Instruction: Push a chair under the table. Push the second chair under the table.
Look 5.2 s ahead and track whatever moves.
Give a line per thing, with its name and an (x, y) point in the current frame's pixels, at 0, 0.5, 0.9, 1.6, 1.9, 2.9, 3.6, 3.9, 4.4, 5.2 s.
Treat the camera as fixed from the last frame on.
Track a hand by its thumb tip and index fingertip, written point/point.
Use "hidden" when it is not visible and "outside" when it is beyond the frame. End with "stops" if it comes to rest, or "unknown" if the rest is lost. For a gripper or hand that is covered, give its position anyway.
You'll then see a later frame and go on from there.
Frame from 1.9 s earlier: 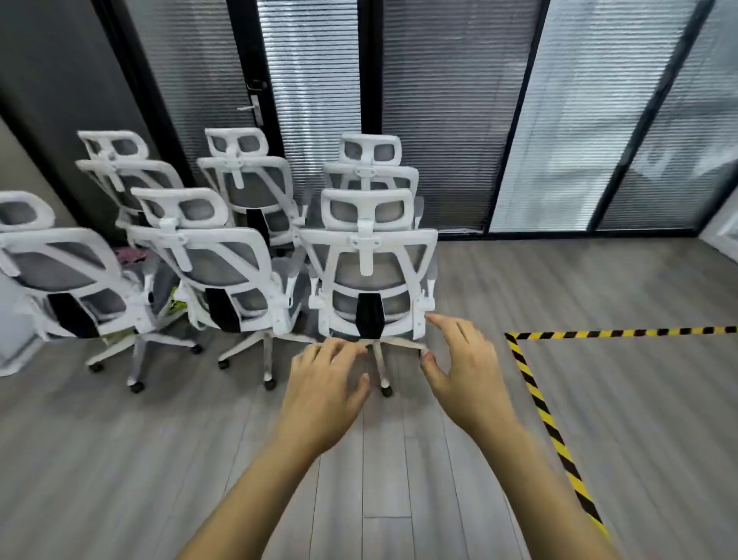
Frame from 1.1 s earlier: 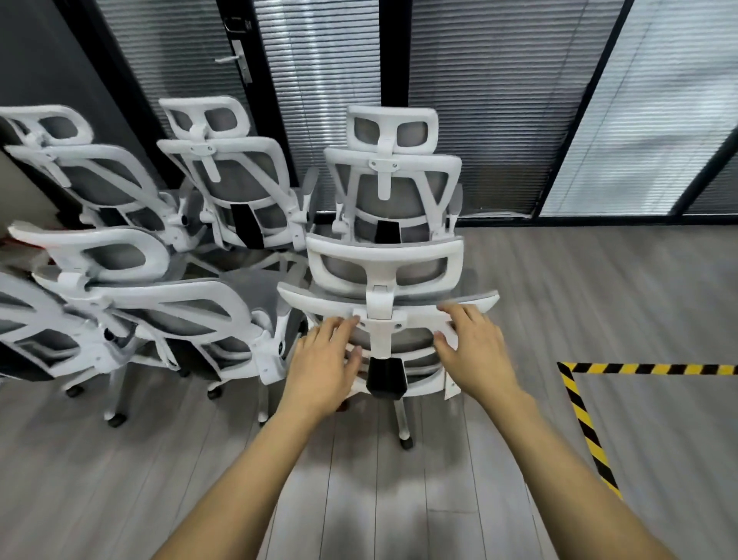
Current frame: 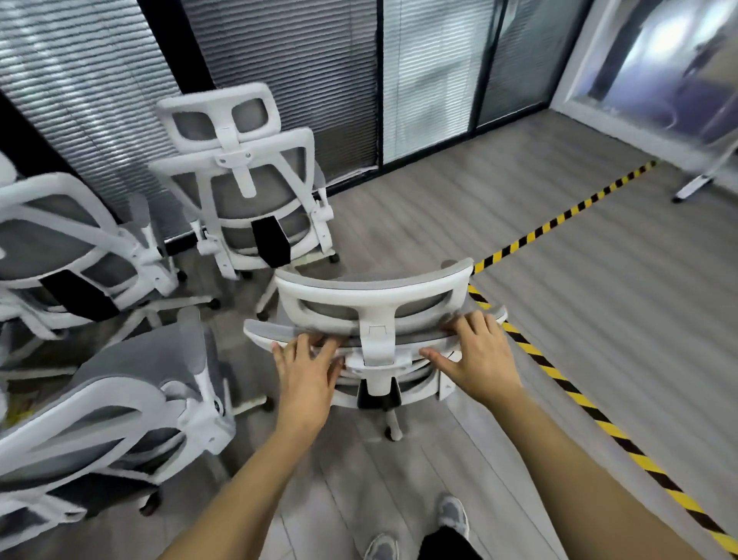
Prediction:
white office chair with grey mesh: (378, 356) (521, 393) (732, 485) outside outside outside hidden hidden hidden hidden
left hand: (341, 360)/(340, 345) (496, 375)/(505, 360) outside outside outside unknown
right hand: (430, 349)/(457, 336) (618, 426)/(657, 433) outside outside outside unknown

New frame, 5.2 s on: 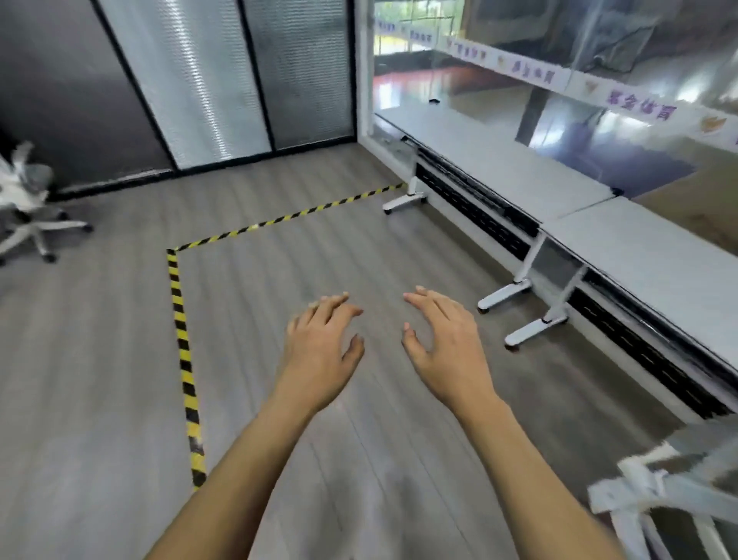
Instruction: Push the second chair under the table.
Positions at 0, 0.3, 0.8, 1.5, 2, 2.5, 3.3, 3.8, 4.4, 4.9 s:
left hand: (349, 334)/(349, 312) (136, 319)/(136, 296) outside outside outside outside outside outside outside outside
right hand: (398, 325)/(396, 298) (189, 300)/(185, 273) outside outside outside outside outside outside outside outside

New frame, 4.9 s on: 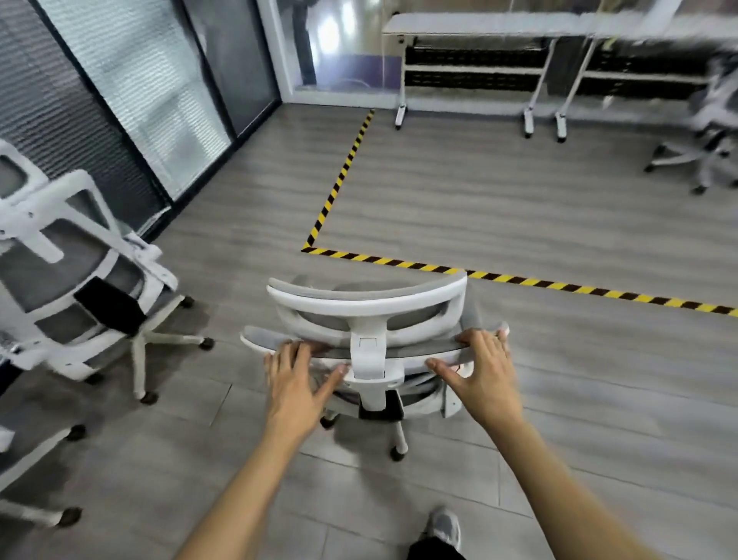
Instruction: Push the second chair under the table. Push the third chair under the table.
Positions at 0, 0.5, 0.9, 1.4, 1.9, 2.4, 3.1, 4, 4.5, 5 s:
white office chair with grey mesh: (371, 367) (492, 260) (564, 186) (634, 114) (653, 62) (663, 27) (683, 4) outside hidden hidden
left hand: (343, 364)/(321, 353) (511, 231)/(485, 212) (582, 150)/(561, 139) (651, 82)/(628, 79) (664, 36)/(641, 39) (665, 13)/(648, 13) (668, 7)/(663, 1) outside (629, 44)/(619, 41) (607, 104)/(600, 104)
right hand: (432, 360)/(458, 348) (569, 232)/(590, 232) (633, 156)/(650, 161) (690, 89)/(703, 90) (695, 42)/(705, 44) (696, 15)/(704, 19) (704, 3)/(704, 3) outside (614, 39)/(602, 36) (577, 103)/(566, 103)

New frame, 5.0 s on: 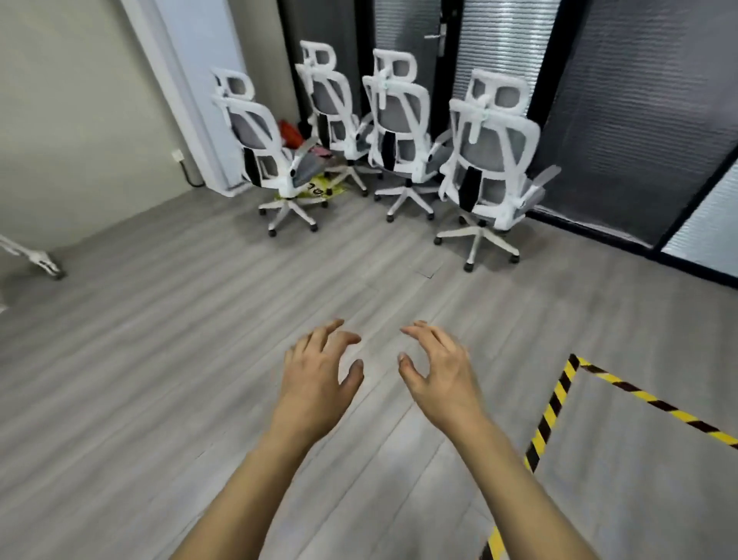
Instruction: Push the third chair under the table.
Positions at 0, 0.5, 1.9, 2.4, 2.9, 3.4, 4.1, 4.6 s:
white office chair with grey mesh: (263, 148) (263, 148) (263, 148) (256, 154) (262, 164) (284, 181) (335, 231) (386, 285)
left hand: (360, 360)/(359, 338) (210, 228)/(207, 219) (191, 94)/(193, 91) (213, 90)/(212, 84) (216, 93)/(220, 101) (227, 106)/(238, 113) (274, 147)/(294, 144) (332, 182)/(358, 181)
right hand: (403, 354)/(402, 329) (247, 221)/(246, 212) (218, 92)/(218, 88) (237, 98)/(245, 100) (234, 104)/(245, 110) (236, 119)/(245, 127) (267, 165)/(273, 177) (313, 212)/(319, 229)

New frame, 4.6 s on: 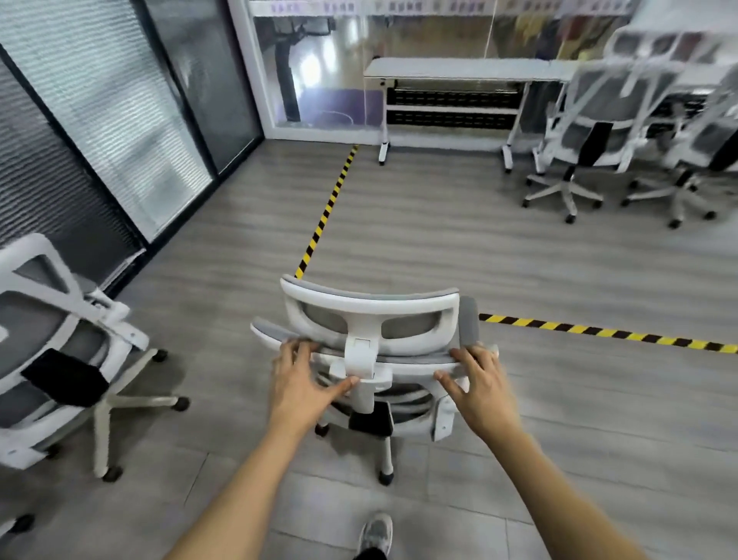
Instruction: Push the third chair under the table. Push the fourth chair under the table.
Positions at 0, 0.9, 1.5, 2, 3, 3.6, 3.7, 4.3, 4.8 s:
white office chair with grey mesh: (364, 374) (465, 175) (472, 119) (478, 99) (445, 116) stops
left hand: (356, 379)/(322, 350) (473, 146)/(452, 141) (477, 91)/(462, 89) (479, 71)/(470, 67) (466, 54)/(462, 49) (405, 71)/(396, 71) (396, 79)/(386, 79) (298, 133)/(288, 133) (167, 187)/(152, 188)
right hand: (440, 371)/(451, 358) (512, 157)/(518, 155) (510, 98)/(515, 98) (513, 73)/(517, 73) (482, 52)/(479, 48) (407, 68)/(400, 63) (395, 76)/(387, 73) (290, 125)/(279, 125) (163, 171)/(147, 167)

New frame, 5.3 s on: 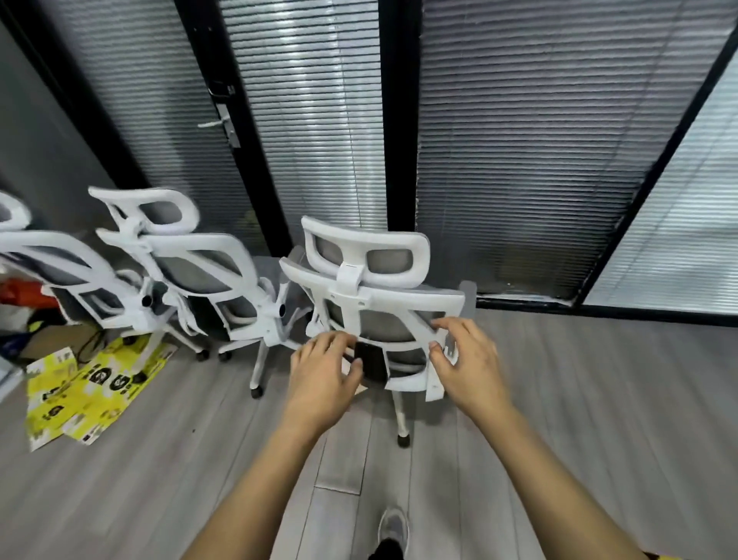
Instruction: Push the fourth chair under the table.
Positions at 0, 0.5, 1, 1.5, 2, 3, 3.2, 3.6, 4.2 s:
white office chair with grey mesh: (369, 323) (366, 329) (381, 352) (466, 459) outside hidden hidden hidden hidden
left hand: (354, 354)/(353, 336) (335, 284)/(331, 268) (335, 313)/(339, 296) (416, 424)/(435, 388) outside unknown
right hand: (434, 341)/(432, 321) (394, 290)/(409, 289) (396, 335)/(418, 342) (473, 528)/outside outside unknown

